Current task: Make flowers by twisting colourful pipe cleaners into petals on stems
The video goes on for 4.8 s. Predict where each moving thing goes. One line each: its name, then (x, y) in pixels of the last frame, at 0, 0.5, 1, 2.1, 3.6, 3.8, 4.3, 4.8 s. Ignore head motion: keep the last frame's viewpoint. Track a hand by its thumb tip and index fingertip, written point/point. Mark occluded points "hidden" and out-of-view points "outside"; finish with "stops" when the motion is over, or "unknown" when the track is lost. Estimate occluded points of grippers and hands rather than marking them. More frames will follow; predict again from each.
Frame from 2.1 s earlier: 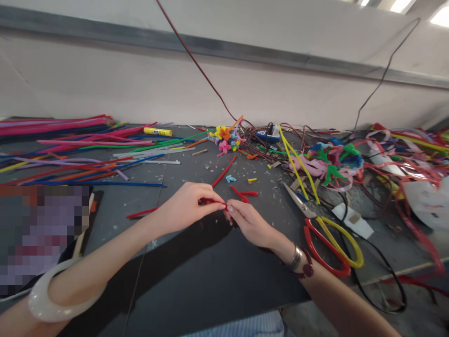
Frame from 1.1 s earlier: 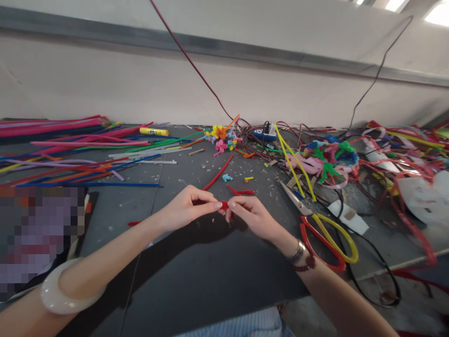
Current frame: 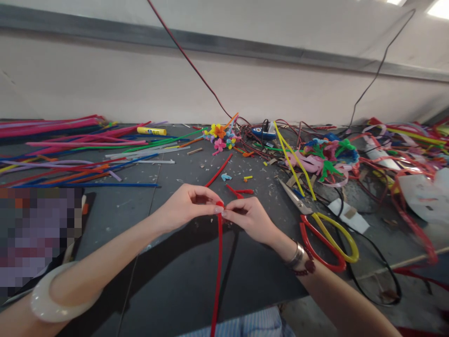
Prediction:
red pipe cleaner with twisted end: (220, 229) (230, 235) (243, 232) (233, 239) (245, 228) (245, 232) (229, 214) (242, 229)
left hand: (223, 210)/(223, 207) (222, 207)/(222, 207) (219, 201)/(215, 202) (220, 203)/(214, 205) (218, 210)/(223, 202) (218, 211)/(220, 207) (219, 204)/(219, 204) (217, 205)/(220, 203)
right hand: (222, 213)/(220, 222) (219, 216)/(218, 221) (225, 205)/(221, 213) (218, 213)/(219, 214) (222, 212)/(226, 219) (221, 216)/(225, 221) stops

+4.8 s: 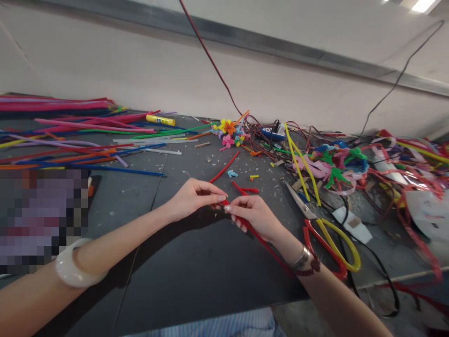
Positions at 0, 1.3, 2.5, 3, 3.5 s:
red pipe cleaner with twisted end: (248, 227) (228, 204) (226, 190) (221, 188) (230, 193)
scissors with red and yellow handles: (317, 227) (317, 227) (314, 226) (324, 236) hidden
left hand: (224, 200)/(226, 198) (226, 198)/(219, 210) (225, 196)/(228, 203) (223, 191)/(228, 197) (227, 197)/(230, 205)
right hand: (226, 208)/(228, 214) (234, 207)/(230, 215) (324, 245)/(327, 236) (342, 254)/(320, 265) unknown

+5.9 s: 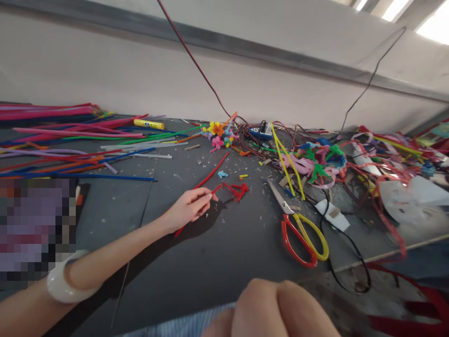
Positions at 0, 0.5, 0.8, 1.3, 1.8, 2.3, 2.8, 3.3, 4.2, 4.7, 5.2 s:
red pipe cleaner with twisted end: (213, 193) (214, 193) (214, 191) (217, 199) (204, 186) (213, 190) (214, 188) (214, 192) (215, 197) (215, 206) (217, 203)
left hand: (214, 197)/(216, 203) (213, 197)/(216, 203) (213, 195)/(216, 202) (212, 201)/(221, 201) (205, 191)/(210, 189) (212, 197)/(218, 196) (205, 191)/(214, 188) (213, 199)/(218, 203) (214, 199)/(209, 211) (218, 214)/(214, 219) (217, 203)/(221, 214)

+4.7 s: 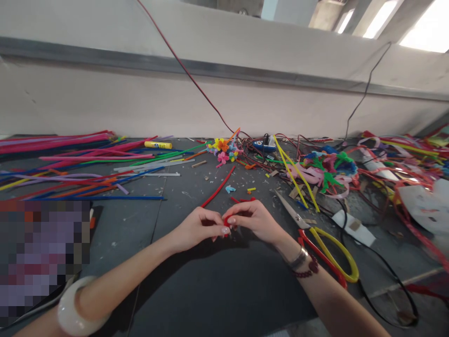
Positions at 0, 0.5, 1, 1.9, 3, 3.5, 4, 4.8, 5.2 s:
red pipe cleaner with twisted end: (227, 223) (228, 219) (227, 214) (229, 217) (224, 204) (223, 207) (221, 211) stops
left hand: (229, 231)/(226, 238) (228, 220)/(232, 232) (219, 218)/(226, 221) (227, 221)/(222, 229) (222, 216)/(229, 215) (221, 216)/(227, 219) (223, 220)/(222, 223) (223, 214)/(222, 212) (222, 213)/(221, 207)
right hand: (228, 222)/(222, 221) (229, 215)/(227, 215) (234, 211)/(232, 213) (232, 223)/(223, 217) (225, 208)/(222, 213) (225, 212)/(222, 220) (228, 215)/(226, 222) (229, 215)/(228, 222) (230, 213)/(230, 223)

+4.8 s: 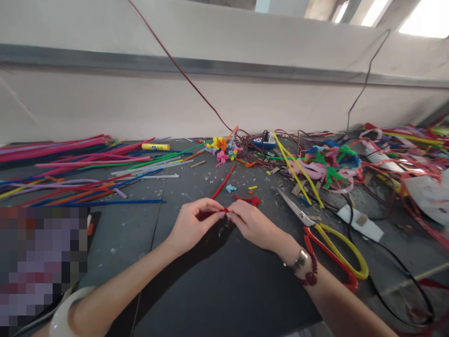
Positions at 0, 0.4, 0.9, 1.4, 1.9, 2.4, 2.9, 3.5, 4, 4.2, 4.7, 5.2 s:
red pipe cleaner with twisted end: (224, 212) (225, 213) (218, 217) (218, 214) (222, 221) (226, 221) (227, 215) (224, 214) (225, 215) (230, 219) (225, 211) (225, 211)
left hand: (224, 215)/(223, 213) (223, 213)/(222, 208) (222, 212)/(223, 202) (220, 211)/(224, 205) (223, 213)/(225, 211) (223, 211)/(223, 212) (223, 213)/(222, 215) (223, 211)/(221, 213) (223, 212)/(219, 215) (225, 214)/(220, 216) (222, 212)/(220, 212) (222, 211)/(219, 212)
right hand: (230, 216)/(230, 222) (232, 213)/(232, 224) (235, 212)/(226, 212) (233, 211)/(227, 214) (225, 215)/(222, 224) (222, 220)/(221, 229) (223, 221)/(223, 218) (228, 222)/(219, 223) (223, 219)/(224, 222) (226, 221)/(226, 226) (226, 211)/(222, 217) (228, 220)/(219, 213)

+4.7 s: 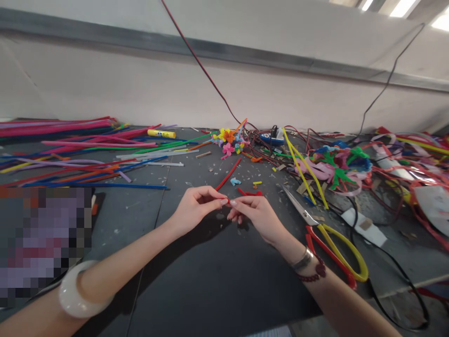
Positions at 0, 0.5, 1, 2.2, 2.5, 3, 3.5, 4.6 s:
red pipe cleaner with twisted end: (229, 203) (228, 203) (227, 208) (226, 210) (229, 216) (240, 209) (243, 201) (243, 201)
scissors with red and yellow handles: (317, 230) (317, 230) (317, 230) (317, 230) (317, 230) (317, 230) (317, 230) (329, 232)
long red pipe cleaner: (220, 185) (220, 185) (220, 185) (220, 185) (220, 185) (220, 185) (208, 192) (194, 175)
left hand: (227, 203)/(224, 203) (227, 202)/(224, 203) (229, 205)/(226, 205) (233, 213)/(234, 219) (233, 219)/(231, 228) (240, 211)/(244, 213) (226, 179)/(221, 181) (196, 183)/(204, 177)
right hand: (231, 203)/(226, 209) (232, 211)/(223, 204) (229, 209)/(227, 217) (235, 201)/(232, 201) (232, 208)/(234, 215) (284, 168)/(280, 175) (320, 241)/(319, 232) (253, 185)/(247, 191)

